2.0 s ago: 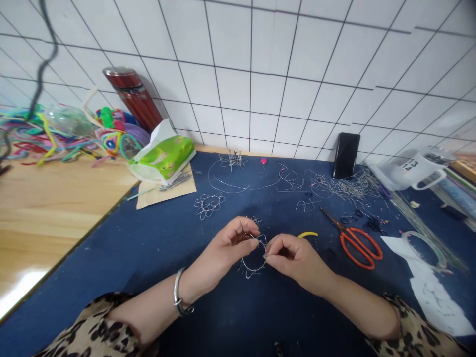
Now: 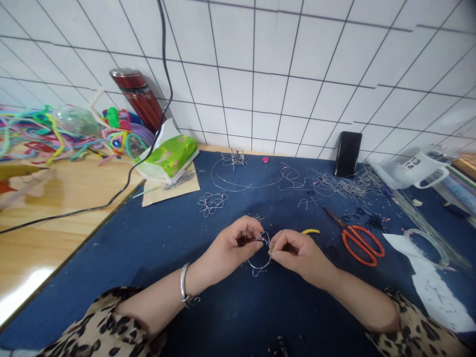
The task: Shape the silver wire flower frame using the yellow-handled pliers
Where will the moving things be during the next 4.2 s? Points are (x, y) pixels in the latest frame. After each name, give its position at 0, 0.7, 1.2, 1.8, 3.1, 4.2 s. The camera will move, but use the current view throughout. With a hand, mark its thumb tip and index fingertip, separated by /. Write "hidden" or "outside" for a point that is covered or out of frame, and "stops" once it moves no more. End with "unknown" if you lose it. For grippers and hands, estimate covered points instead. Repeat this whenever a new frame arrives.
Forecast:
left hand: (261, 243)/(263, 236) (258, 243)/(260, 244) (262, 245)/(262, 245) (264, 253)/(267, 251) (265, 256)/(269, 251) (267, 249)/(267, 244)
right hand: (274, 256)/(279, 257) (274, 253)/(279, 255) (280, 244)/(281, 249) (280, 252)/(285, 259) (280, 251)/(282, 258) (279, 246)/(282, 249)

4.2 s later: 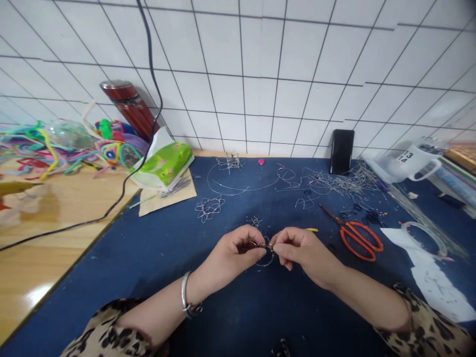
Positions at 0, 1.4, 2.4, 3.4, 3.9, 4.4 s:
silver wire flower frame: (265, 255) (264, 254) (264, 255) (267, 267) (266, 270) (264, 273)
left hand: (264, 251)/(264, 246) (256, 251)/(261, 254) (254, 256)/(261, 259) (258, 260)/(265, 264) (264, 261)/(266, 265) (263, 261)/(264, 262)
right hand: (275, 247)/(279, 250) (275, 244)/(278, 248) (274, 257)/(279, 266) (272, 250)/(277, 253) stops

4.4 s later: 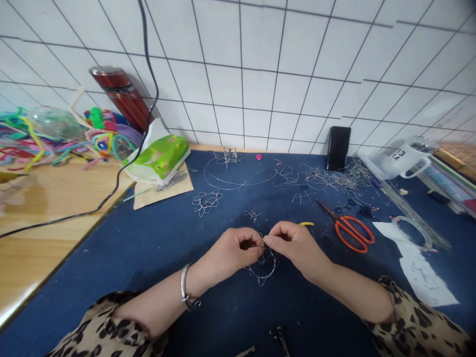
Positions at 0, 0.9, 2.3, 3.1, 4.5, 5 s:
silver wire flower frame: (263, 263) (261, 257) (264, 252) stops
yellow-handled pliers: (305, 224) (292, 236) (290, 237) (292, 239) (295, 241) (299, 241)
left hand: (261, 252)/(262, 253) (260, 242)/(258, 244) (262, 242)/(262, 244) (264, 244)/(264, 247) (264, 241)/(265, 245) (263, 241)/(262, 241)
right hand: (268, 238)/(273, 244) (291, 247)/(285, 219) (292, 242)/(287, 233) (294, 245)/(289, 239) (293, 249)/(288, 241) (298, 250)/(292, 241)

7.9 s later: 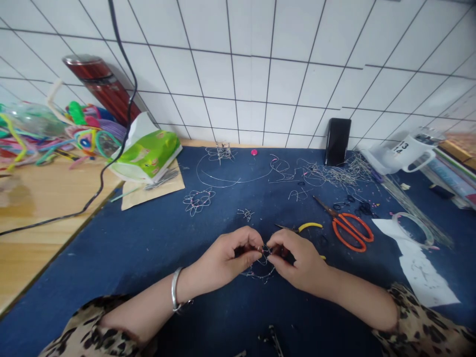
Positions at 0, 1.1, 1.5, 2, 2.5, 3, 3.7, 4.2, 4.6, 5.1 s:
silver wire flower frame: (261, 264) (264, 271) (265, 276) (268, 280) (269, 275) (269, 275) (267, 269) (266, 265) stops
left hand: (258, 253)/(263, 252) (261, 256)/(265, 249) (261, 261)/(268, 255) (264, 263)/(272, 256) (263, 262)/(266, 250) (263, 262)/(264, 259) (258, 256)/(262, 257) stops
right hand: (274, 257)/(268, 249) (277, 243)/(266, 246) (270, 258)/(262, 258) (270, 268)/(269, 261) (270, 259)/(270, 255) (270, 257)/(271, 255) (276, 243)/(274, 243) (275, 261)/(267, 251) (273, 258)/(268, 253) (276, 252)/(273, 255)

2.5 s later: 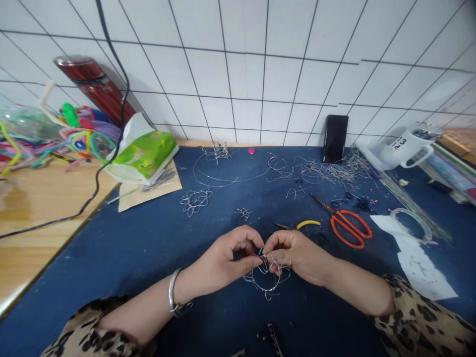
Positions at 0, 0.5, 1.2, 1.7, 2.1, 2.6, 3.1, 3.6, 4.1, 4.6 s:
silver wire flower frame: (266, 274) (266, 273) (264, 268) (263, 264) stops
left hand: (260, 261)/(263, 249) (260, 261)/(262, 258) (255, 255)/(259, 256) (255, 253)/(260, 254) stops
right hand: (267, 257)/(267, 254) (267, 255)/(268, 253) (273, 241)/(271, 241) (272, 259)/(264, 250) (270, 256)/(265, 251) (273, 251)/(270, 254) (273, 250)/(270, 254) (277, 251)/(274, 254) (273, 250)/(269, 252) (274, 249)/(272, 252)

